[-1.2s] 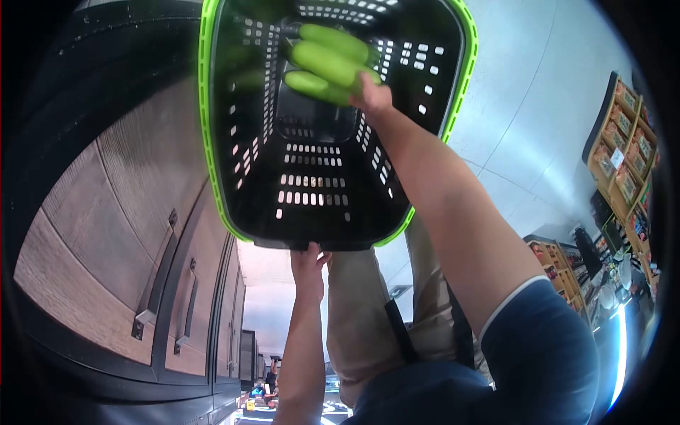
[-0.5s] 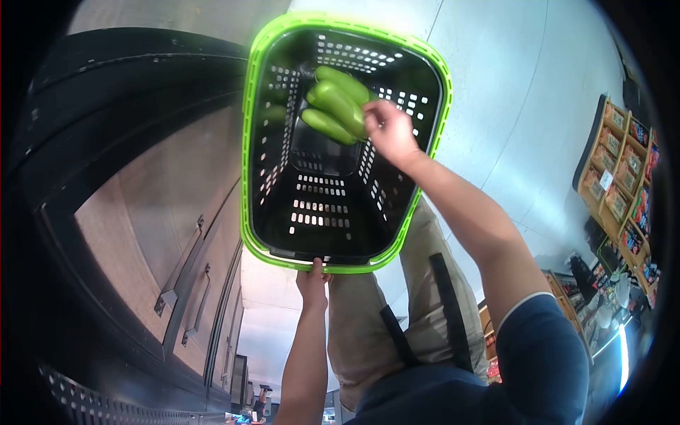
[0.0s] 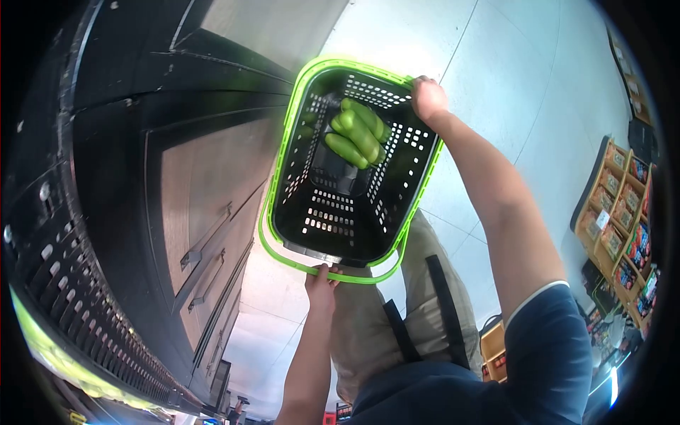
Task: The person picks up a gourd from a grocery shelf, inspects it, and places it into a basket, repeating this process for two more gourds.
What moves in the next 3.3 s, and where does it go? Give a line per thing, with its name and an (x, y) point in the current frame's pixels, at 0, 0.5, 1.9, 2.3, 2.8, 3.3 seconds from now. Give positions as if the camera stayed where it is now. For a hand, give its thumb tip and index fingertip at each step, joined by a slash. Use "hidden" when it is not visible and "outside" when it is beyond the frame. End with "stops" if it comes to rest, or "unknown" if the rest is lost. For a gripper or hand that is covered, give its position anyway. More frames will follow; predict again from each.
black shopping basket with green rim and handles: (348, 165) (348, 172) (338, 178) (336, 184) (337, 202) (329, 255)
left hand: (325, 266)/(326, 266) (330, 264)/(335, 264) (339, 258)/(342, 256) (363, 228)/(372, 223) (373, 348)/(376, 344) (419, 376)/(421, 370)
right hand: (418, 91)/(416, 89) (423, 100)/(434, 92) (406, 142)/(418, 142) (363, 233)/(372, 235) (365, 226)/(380, 230) (345, 258)/(357, 260)

